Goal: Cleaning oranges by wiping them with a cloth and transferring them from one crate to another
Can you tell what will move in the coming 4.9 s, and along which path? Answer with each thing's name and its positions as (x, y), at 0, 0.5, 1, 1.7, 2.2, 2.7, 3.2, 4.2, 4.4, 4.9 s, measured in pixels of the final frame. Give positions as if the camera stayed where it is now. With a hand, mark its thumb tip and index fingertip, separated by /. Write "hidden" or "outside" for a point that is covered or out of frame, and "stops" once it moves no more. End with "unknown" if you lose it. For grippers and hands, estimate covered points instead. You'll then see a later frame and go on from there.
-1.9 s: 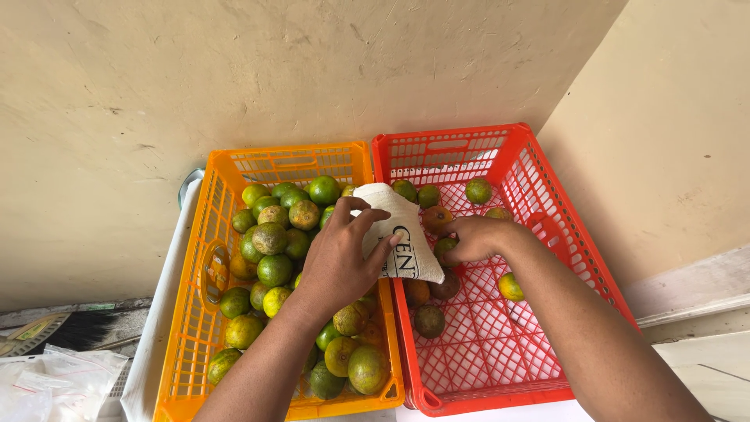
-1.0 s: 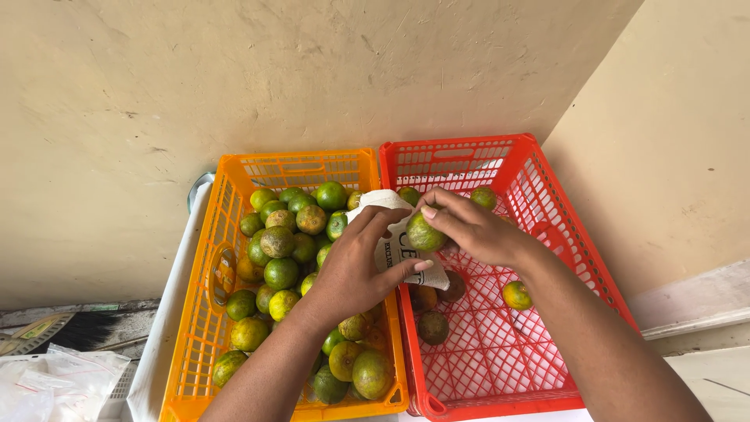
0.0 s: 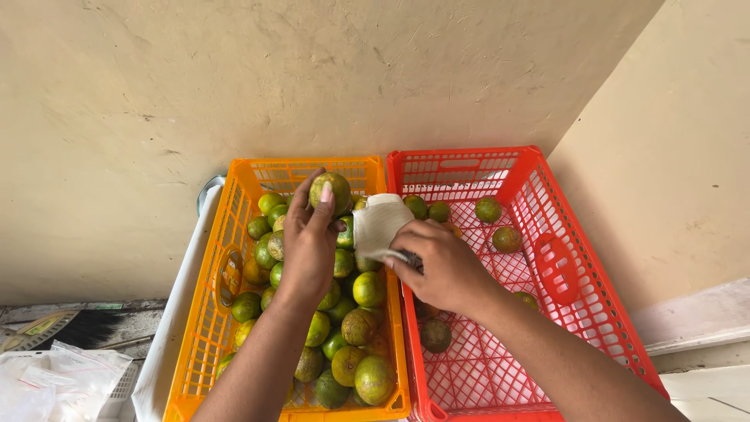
white cloth with black lettering: (381, 227) (416, 245) (410, 262) (425, 274) (412, 264) (410, 266) (440, 274) (405, 269) (425, 276) (427, 279)
green orange: (329, 193) (381, 210) (393, 221) (403, 226) (403, 220) (397, 226) (426, 247) (394, 227) (418, 237) (414, 237)
left hand: (327, 193)/(323, 171) (382, 220)/(375, 182) (405, 239)/(392, 199) (411, 244)/(397, 205) (400, 236)/(396, 201) (398, 237)/(395, 196) (437, 269)/(416, 239) (392, 236)/(385, 224) (415, 253)/(404, 236) (418, 252)/(419, 225)
right hand: (392, 262)/(390, 254) (418, 229)/(406, 213) (413, 236)/(405, 199) (431, 220)/(410, 190) (422, 232)/(413, 194) (416, 237)/(401, 197) (455, 218)/(418, 200) (412, 241)/(401, 201) (446, 231)/(415, 202) (439, 228)/(408, 201)

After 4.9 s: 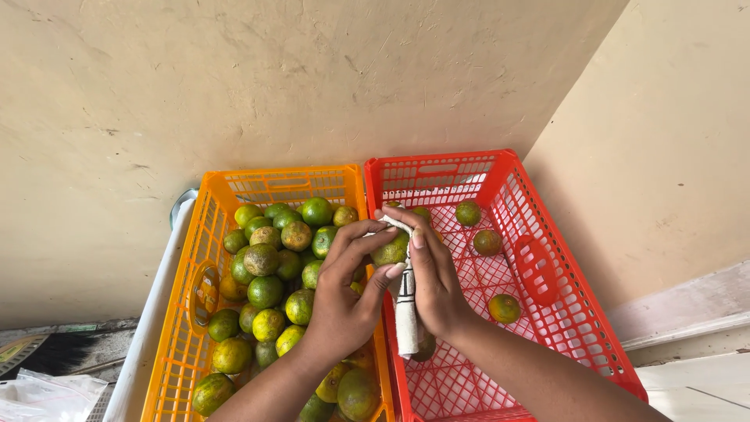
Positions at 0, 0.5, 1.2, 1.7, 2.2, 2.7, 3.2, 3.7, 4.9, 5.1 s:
white cloth with black lettering: (405, 290) (404, 288) (383, 286) (386, 276) (386, 271) (383, 280) (383, 283) (383, 287) (396, 287) (382, 284)
green orange: (391, 246) (393, 241) (378, 239) (382, 232) (377, 237) (373, 242) (376, 244) (370, 245) (379, 240) (370, 238)
left hand: (396, 262)/(396, 234) (390, 260)/(397, 228) (362, 238)/(372, 218) (373, 242)/(375, 214) (369, 242)/(372, 216) (348, 232)/(363, 227) (361, 226)/(398, 227) (348, 230)/(367, 226) (367, 240)/(377, 217) (341, 236)/(363, 227)
right hand: (416, 237)/(385, 210) (420, 232)/(392, 207) (387, 257)/(376, 210) (390, 252)/(380, 203) (383, 256)/(371, 205) (379, 261)/(365, 211) (377, 261)/(365, 211) (372, 263)/(362, 219) (405, 244)/(388, 198) (382, 260)/(377, 205)

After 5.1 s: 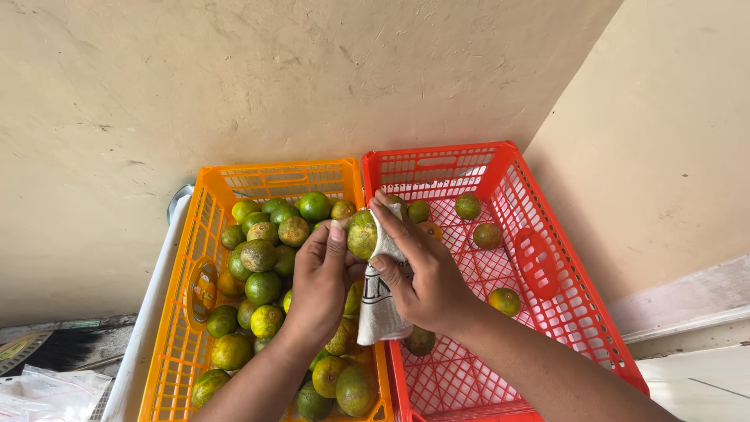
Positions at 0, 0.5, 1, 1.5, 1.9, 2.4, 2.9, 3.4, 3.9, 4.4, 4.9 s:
white cloth with black lettering: (377, 281) (378, 282) (382, 280) (389, 270) (383, 277) stops
left hand: (337, 232)/(359, 223) (342, 235)/(363, 231) (353, 228)/(365, 221) (362, 238)/(374, 217) (350, 234)/(365, 219) (349, 233)/(367, 237) (351, 228)/(367, 229) (360, 232)/(369, 228) (362, 237)/(371, 215) (358, 232)/(371, 222) (344, 236)/(362, 222)
right hand: (377, 257)/(372, 201) (374, 259)/(359, 213) (381, 256)/(365, 208) (392, 246)/(376, 197) (381, 254)/(367, 205) (379, 259)/(360, 217) (380, 254)/(367, 211) (390, 244)/(380, 196) (389, 244)/(381, 193) (379, 254)/(368, 212) (375, 257)/(360, 212)

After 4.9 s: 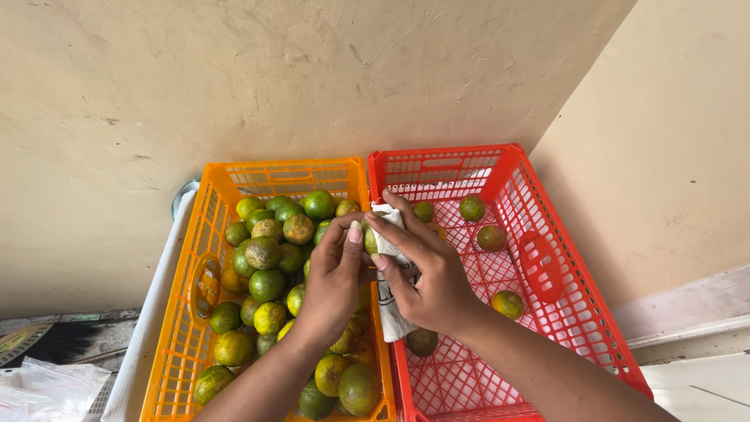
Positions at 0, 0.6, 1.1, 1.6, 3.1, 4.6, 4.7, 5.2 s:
white cloth with black lettering: (389, 279) (396, 283) (406, 288) (411, 289) (394, 281) (398, 286) (402, 289) (401, 293)
green orange: (374, 239) (383, 231) (387, 235) (390, 235) (372, 230) (376, 227) (380, 228) (380, 241)
left hand: (350, 234)/(368, 221) (382, 249)/(382, 215) (392, 253)/(392, 224) (384, 249)/(375, 212) (350, 234)/(359, 212) (351, 236)/(362, 212) (380, 243)/(374, 203) (379, 244)/(383, 212)
right hand: (381, 257)/(368, 210) (401, 239)/(391, 193) (410, 238)/(390, 194) (416, 236)/(394, 192) (390, 252)/(377, 203) (390, 246)/(373, 205) (400, 237)/(384, 194) (400, 235)/(379, 197)

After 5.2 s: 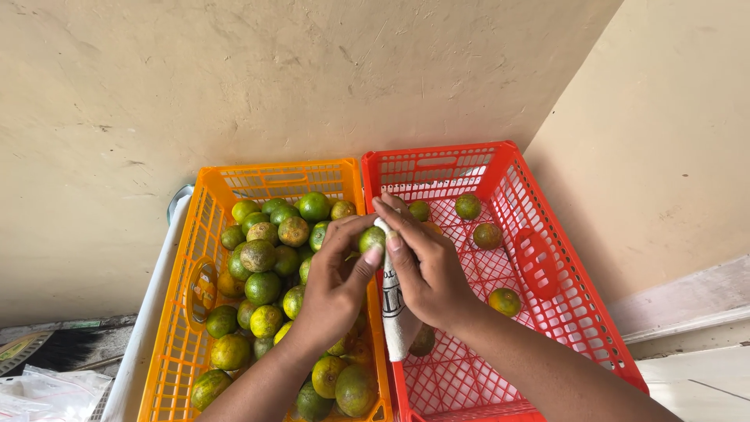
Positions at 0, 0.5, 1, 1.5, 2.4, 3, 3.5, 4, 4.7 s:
white cloth with black lettering: (395, 293) (401, 290) (402, 294) (404, 293) (414, 294) (402, 297) (392, 283) (394, 270) (402, 291)
left hand: (373, 245)/(377, 212) (379, 248)/(378, 218) (385, 255)/(382, 214) (372, 241)/(357, 211) (388, 254)/(390, 217) (357, 235)/(357, 219) (348, 230)/(365, 213) (368, 242)/(372, 219) (380, 252)/(374, 203)
right hand: (392, 235)/(371, 197) (401, 231)/(380, 195) (397, 234)/(382, 200) (396, 235)/(380, 198) (412, 223)/(385, 196) (387, 249)/(363, 223) (382, 256)/(361, 223) (392, 245)/(368, 208) (400, 238)/(379, 201)

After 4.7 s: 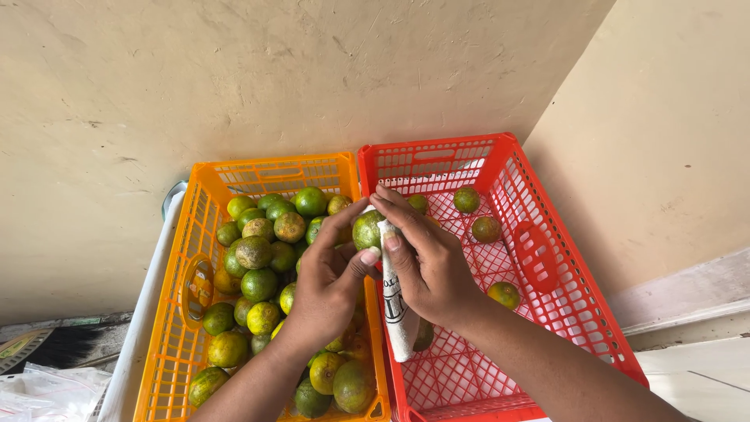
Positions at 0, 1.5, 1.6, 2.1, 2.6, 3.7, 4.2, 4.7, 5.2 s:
white cloth with black lettering: (396, 288) (412, 218) (413, 223) (375, 271) (361, 278) (359, 294) (352, 262) (356, 279) (378, 274)
green orange: (370, 232) (280, 192) (286, 194) (277, 192) (298, 199) (350, 258) (316, 316) (300, 323) hidden
left hand: (374, 249)/(367, 198) (270, 204)/(262, 191) (275, 204)/(267, 192) (273, 206)/(253, 188) (298, 204)/(278, 191) (331, 204)/(335, 212) (281, 192)/(295, 205) (298, 196)/(307, 207) (369, 239)/(362, 232)
right hand: (393, 235)/(371, 197) (411, 202)/(415, 197) (416, 198)/(425, 195) (399, 220)/(405, 202) (378, 235)/(376, 200) (343, 284)/(343, 228) (318, 304)/(323, 271) (350, 271)/(340, 254) (395, 224)/(387, 214)

